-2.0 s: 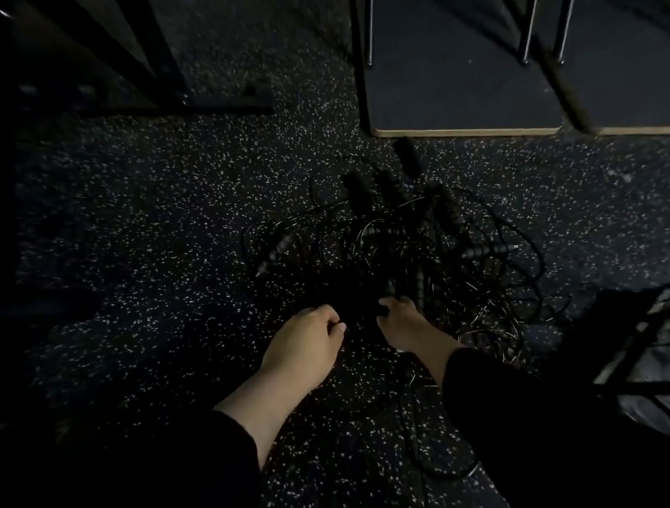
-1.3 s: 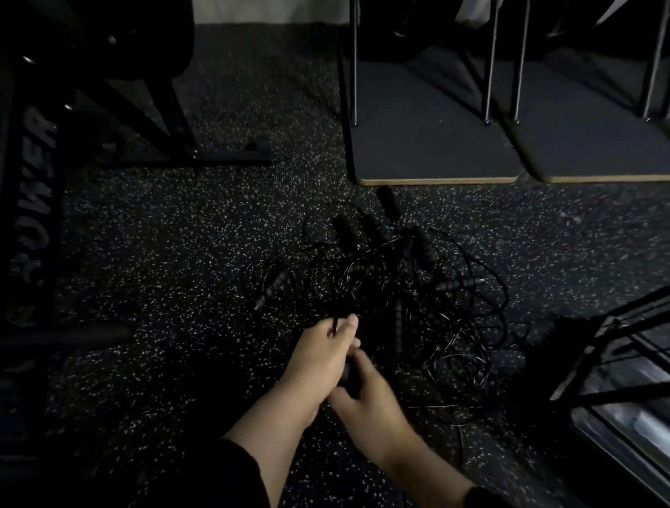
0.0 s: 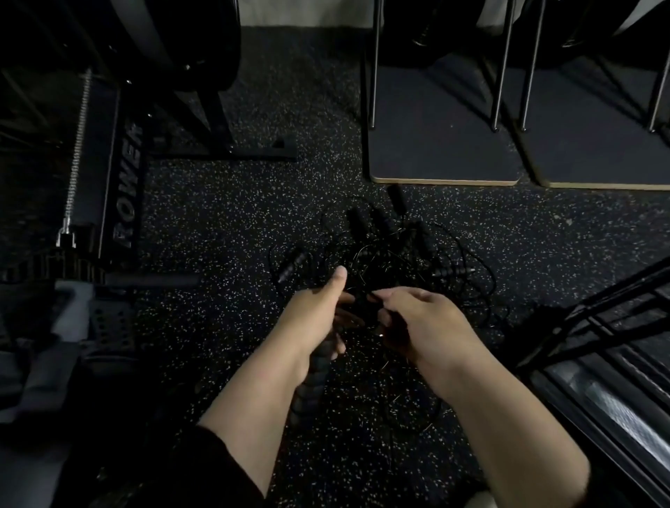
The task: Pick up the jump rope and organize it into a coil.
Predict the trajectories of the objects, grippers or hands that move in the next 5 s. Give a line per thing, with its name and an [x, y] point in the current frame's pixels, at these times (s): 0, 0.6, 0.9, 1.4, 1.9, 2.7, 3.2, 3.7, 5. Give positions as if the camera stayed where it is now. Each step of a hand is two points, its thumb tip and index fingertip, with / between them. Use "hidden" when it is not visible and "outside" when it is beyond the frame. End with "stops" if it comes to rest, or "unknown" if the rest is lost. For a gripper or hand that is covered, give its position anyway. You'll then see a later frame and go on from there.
black jump rope with foam handles: [327, 361] [382, 346] [371, 336] [368, 334] [316, 344] [324, 347] [372, 335] [346, 334] [339, 296]
left hand: [344, 265]/[359, 300] [375, 337]/[369, 357] [362, 339]/[367, 350] [354, 308]/[366, 315] [326, 263]/[341, 262] [357, 276]/[363, 300] [380, 308]/[399, 310] [356, 273]/[362, 288] [308, 220]/[338, 228]
right hand: [385, 298]/[368, 307] [401, 260]/[379, 263] [371, 276]/[362, 282] [397, 268]/[382, 267] [374, 309]/[369, 327] [363, 311]/[357, 335] [406, 273]/[390, 284] [406, 276]/[391, 290] [383, 317]/[368, 299]

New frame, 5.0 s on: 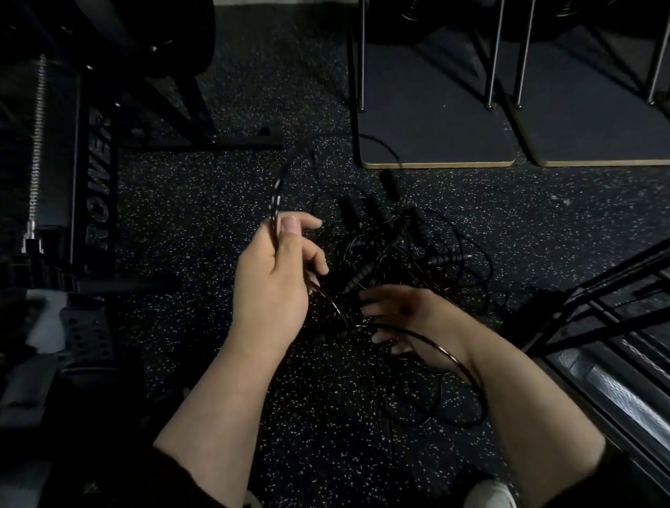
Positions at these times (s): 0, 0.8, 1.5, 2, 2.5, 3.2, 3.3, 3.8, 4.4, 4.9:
black jump rope with foam handles: [327, 299] [314, 302] [336, 309] [322, 335] [320, 339] [341, 309] [333, 305] [342, 306] [313, 341] [364, 329]
left hand: [286, 216]/[320, 225] [270, 197]/[310, 211] [343, 244]/[351, 264] [355, 257]/[359, 269] [357, 270]/[360, 280] [346, 262]/[337, 278] [336, 243]/[338, 269] [331, 275]/[332, 280] [333, 267]/[338, 280] [367, 286]/[377, 307]
right hand: [376, 317]/[359, 298] [362, 303]/[357, 295] [404, 243]/[390, 227] [382, 263]/[361, 263] [355, 288]/[357, 276] [379, 265]/[373, 275] [396, 247]/[385, 261] [384, 217]/[366, 217] [360, 272]/[344, 242] [379, 288]/[384, 263]

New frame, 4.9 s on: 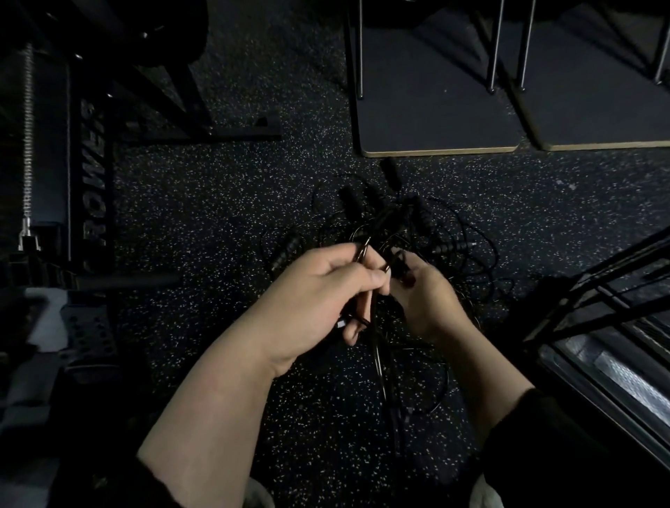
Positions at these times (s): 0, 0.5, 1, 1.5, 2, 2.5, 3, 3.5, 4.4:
black jump rope with foam handles: [372, 319] [353, 335] [364, 344] [386, 367] [426, 371] [414, 360] [413, 332] [455, 341] [431, 367]
left hand: [376, 275]/[387, 296] [292, 234]/[307, 261] [339, 253]/[344, 272] [373, 279]/[354, 254] [391, 250]/[355, 241] [404, 303]/[418, 317] [334, 270]/[344, 240] [367, 281]/[392, 219] [432, 350]/[424, 339]
right hand: [384, 278]/[389, 253] [412, 292]/[414, 309] [356, 270]/[348, 286] [381, 286]/[367, 253] [426, 369]/[394, 367] [407, 351]/[379, 353] [394, 362]/[382, 357] [469, 369]/[411, 353] [421, 395]/[394, 350]

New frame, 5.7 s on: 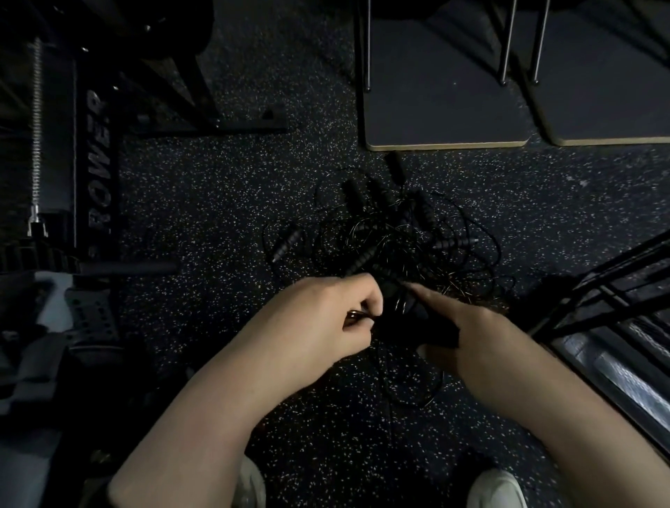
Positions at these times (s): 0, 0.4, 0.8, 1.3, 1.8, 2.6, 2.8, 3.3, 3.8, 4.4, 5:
black jump rope with foam handles: [408, 319] [381, 390] [392, 305] [415, 280] [400, 358] [418, 278] [414, 272] [417, 289] [383, 395] [425, 280] [432, 261]
left hand: [377, 319]/[384, 313] [370, 330]/[367, 310] [336, 259]/[371, 351] [389, 322]/[385, 330] [409, 336]/[390, 328] [386, 306]/[389, 333] [377, 298]/[367, 336] [386, 319]/[386, 315] [406, 334]/[396, 333] [368, 311]/[391, 327] [391, 301]/[388, 324]
right hand: [416, 345]/[397, 271] [413, 432]/[352, 360] [403, 369]/[400, 321] [408, 320]/[426, 309] [390, 390]/[383, 355] [423, 302]/[435, 242] [425, 299]/[425, 252] [410, 313]/[426, 279] [384, 429]/[361, 380] [463, 299]/[421, 287] [433, 278]/[444, 241]

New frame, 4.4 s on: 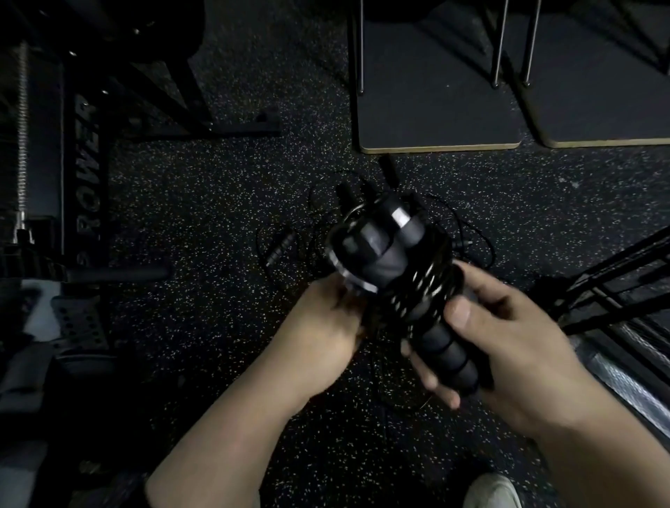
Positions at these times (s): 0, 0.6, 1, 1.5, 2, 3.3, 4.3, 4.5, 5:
black jump rope with foam handles: [414, 288] [421, 268] [415, 274] [387, 364] [358, 401] [399, 308] [362, 384] [387, 308] [405, 275]
left hand: [358, 318]/[380, 336] [381, 308]/[378, 332] [380, 319]/[367, 342] [387, 346]/[380, 331] [377, 325]/[368, 339] [373, 329]/[374, 330] [379, 302]/[382, 333] [353, 332]/[367, 337] [359, 284]/[389, 291]
right hand: [448, 312]/[408, 296] [422, 287]/[433, 248] [407, 295]/[438, 243] [383, 401]/[357, 341] [380, 431]/[351, 367] [383, 333]/[398, 277] [377, 438]/[358, 362] [422, 340]/[401, 295] [422, 286]/[426, 228]

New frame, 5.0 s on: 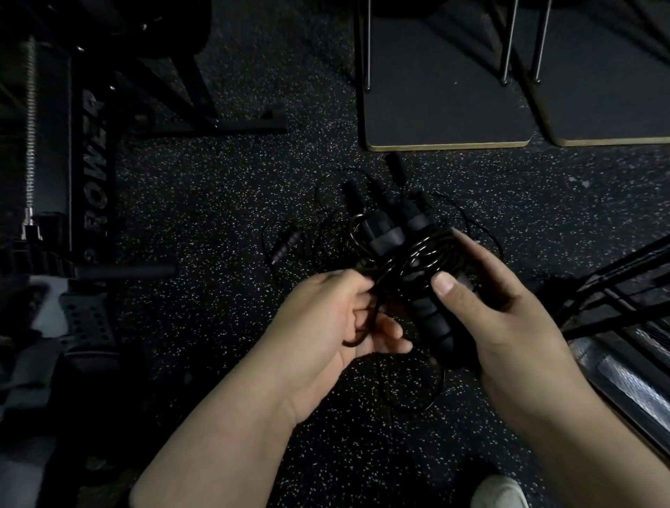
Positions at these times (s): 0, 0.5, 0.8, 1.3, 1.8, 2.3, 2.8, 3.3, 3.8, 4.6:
black jump rope with foam handles: [421, 274] [421, 309] [447, 300] [441, 317] [449, 316] [457, 316] [444, 313] [441, 311] [433, 315] [435, 341]
left hand: [373, 283]/[403, 291] [367, 287]/[381, 326] [429, 284]/[415, 253] [402, 267]/[413, 266] [376, 249]/[382, 259] [410, 273]/[419, 228] [409, 277]/[416, 236] [399, 274]/[402, 244] [401, 273]/[404, 247] [419, 298]/[427, 278]
right hand: [442, 286]/[443, 227] [402, 322]/[409, 268] [438, 294]/[433, 251] [438, 313]/[409, 274] [495, 329]/[409, 304] [517, 309]/[418, 301] [440, 297]/[407, 262] [428, 312]/[418, 258] [433, 284]/[412, 239] [432, 293]/[421, 276]

